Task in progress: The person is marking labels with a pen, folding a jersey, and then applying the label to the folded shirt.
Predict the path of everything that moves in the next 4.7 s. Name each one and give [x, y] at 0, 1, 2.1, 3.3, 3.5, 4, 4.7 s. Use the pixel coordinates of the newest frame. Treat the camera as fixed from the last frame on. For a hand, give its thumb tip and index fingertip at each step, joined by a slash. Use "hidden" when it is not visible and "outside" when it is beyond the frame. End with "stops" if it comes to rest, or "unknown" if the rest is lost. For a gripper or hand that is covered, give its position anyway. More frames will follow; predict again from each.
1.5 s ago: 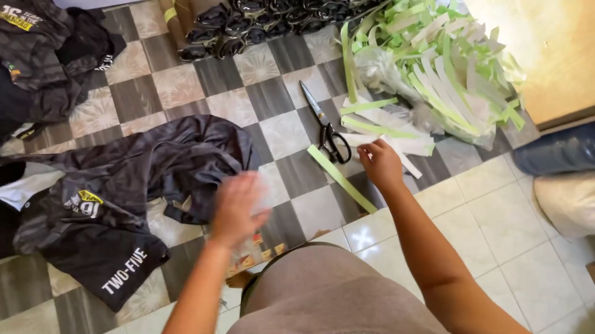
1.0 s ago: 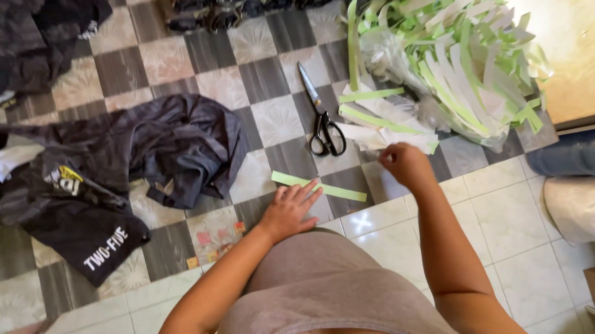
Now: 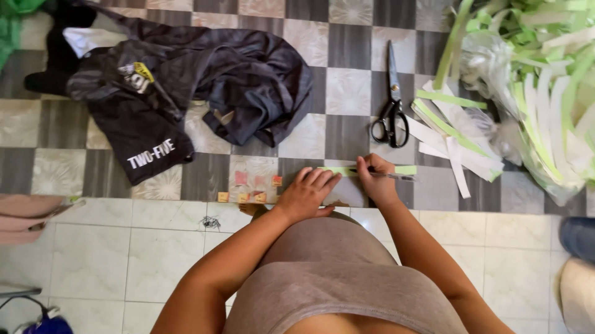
pen: [381, 174] [384, 171] [386, 172] [397, 169] stops
right hand: [360, 159]/[364, 171] [359, 157]/[362, 167] [364, 156]/[369, 169] [376, 154]/[379, 165] [372, 155]/[376, 166] [373, 155]/[379, 168] [378, 153]/[383, 166]

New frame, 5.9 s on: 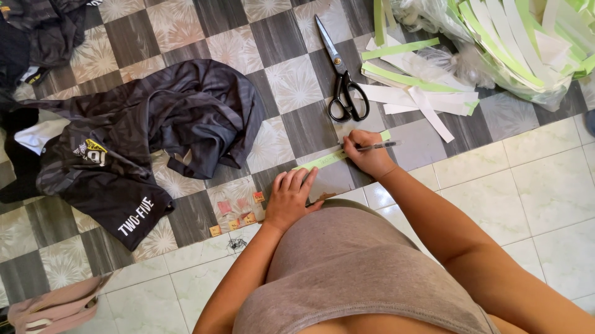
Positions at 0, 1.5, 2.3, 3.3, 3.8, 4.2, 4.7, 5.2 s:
dark patterned polo jersey: [139, 135] [139, 142] [128, 161] outside outside [138, 151] [170, 151] [185, 140]
light green label strip: [340, 154] [384, 123] stops
pen: [372, 147] [406, 70] stops
left hand: [324, 200]/[315, 169] outside outside/[7, 243] outside outside [1, 307]/[12, 287] outside outside/[6, 159]
right hand: [345, 139]/[354, 151] [253, 87]/[236, 70] [182, 149]/[190, 148] unknown

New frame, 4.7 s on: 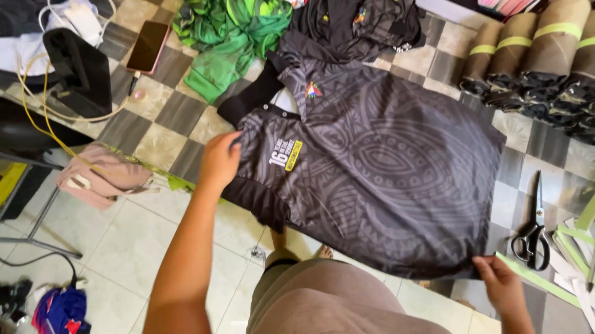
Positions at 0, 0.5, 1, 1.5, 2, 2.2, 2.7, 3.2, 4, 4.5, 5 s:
dark patterned polo jersey: [367, 165] [370, 159] [363, 156] [362, 153] [362, 151] [362, 150] [355, 143] [352, 145] [362, 177] [377, 154] [366, 148]
left hand: [235, 145]/[238, 133] [290, 80]/[283, 88] [289, 80]/[280, 87] [270, 95]/[257, 103] [267, 75]/[272, 62] [265, 82]/[266, 76] [263, 77]/[263, 60] [238, 96]/[235, 77] [222, 234]/[226, 240] [223, 108]/[237, 101] [235, 138]/[229, 133]
right hand: [477, 262]/[476, 265] [461, 253]/[463, 263] [459, 248]/[460, 260] [460, 250]/[462, 262] [461, 246]/[462, 261] [461, 246]/[462, 261] [460, 245]/[462, 261] [459, 247]/[460, 253] [493, 317]/[489, 302] [533, 214]/[533, 213] [487, 216]/[498, 221]

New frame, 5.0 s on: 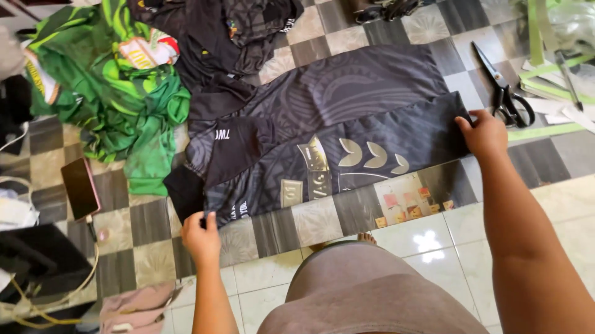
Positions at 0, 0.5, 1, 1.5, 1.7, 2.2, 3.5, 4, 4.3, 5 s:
dark patterned polo jersey: [321, 139] [315, 149] [302, 145] [290, 139] [293, 136] [303, 139] [321, 157] [313, 167] [312, 173] [254, 185]
left hand: [210, 214]/[201, 213] [191, 234]/[186, 219] [206, 163]/[198, 154] [206, 167]/[199, 157] [208, 203]/[219, 196] [193, 118]/[181, 113] [200, 219]/[204, 196] [205, 221]/[215, 206] [205, 205]/[207, 189] [216, 178]/[247, 174]
right hand: [460, 118]/[471, 115] [459, 125]/[468, 136] [298, 139]/[297, 134] [259, 159]/[263, 157] [254, 196]/[258, 189] [337, 68]/[330, 56] [476, 135]/[461, 129] [439, 132]/[469, 129] [445, 131]/[462, 127] [296, 174]/[289, 146]

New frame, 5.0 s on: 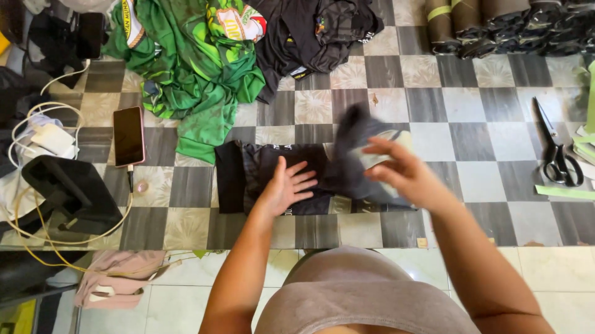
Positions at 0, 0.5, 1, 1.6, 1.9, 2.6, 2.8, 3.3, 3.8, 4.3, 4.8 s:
dark patterned polo jersey: [321, 172] [292, 175] [286, 177] [301, 191] [324, 182] [402, 140] [404, 148] [395, 148] [409, 148] [392, 150] [393, 148]
left hand: [280, 157]/[303, 162] [229, 185]/[221, 169] [260, 173]/[243, 151] [250, 188]/[228, 189] [264, 171]/[255, 162] [365, 190]/[380, 190] [362, 200]/[374, 195] [362, 172]/[355, 168] [389, 224]/[394, 199] [370, 182]/[366, 184] [396, 204]/[400, 182]
right hand: [380, 168]/[378, 141] [391, 166]/[383, 150] [331, 177]/[331, 152] [265, 148]/[276, 127] [297, 135]/[302, 130] [456, 189]/[441, 178] [461, 206]/[442, 194] [435, 188]/[437, 168] [441, 223]/[434, 201] [427, 190]/[423, 187] [418, 178]/[418, 173]

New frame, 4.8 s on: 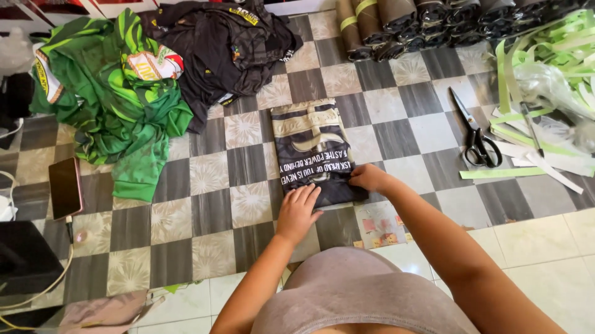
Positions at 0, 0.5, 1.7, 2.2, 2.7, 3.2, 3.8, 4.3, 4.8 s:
dark patterned polo jersey: [316, 156] [311, 153] [310, 167] [311, 165] [316, 187] [318, 190] [319, 189] [320, 189] [325, 190]
light green label strip: [502, 173] [502, 173] [502, 173] [502, 173] [502, 173] [502, 173] [476, 180] [449, 189] [325, 197]
left hand: [322, 210]/[320, 189] [307, 199]/[307, 187] [301, 186]/[297, 180] [309, 198]/[311, 171] [313, 203]/[310, 184] [316, 179]/[312, 166] [314, 177]/[311, 170] [313, 180]/[305, 176] [315, 186]/[309, 183]
right hand: [349, 180]/[350, 175] [339, 192]/[335, 183] [329, 183]/[332, 174] [321, 172]/[327, 160] [334, 200]/[331, 179] [325, 176]/[331, 170] [522, 174]/[517, 162] [494, 185]/[493, 184] [330, 192]/[336, 190]

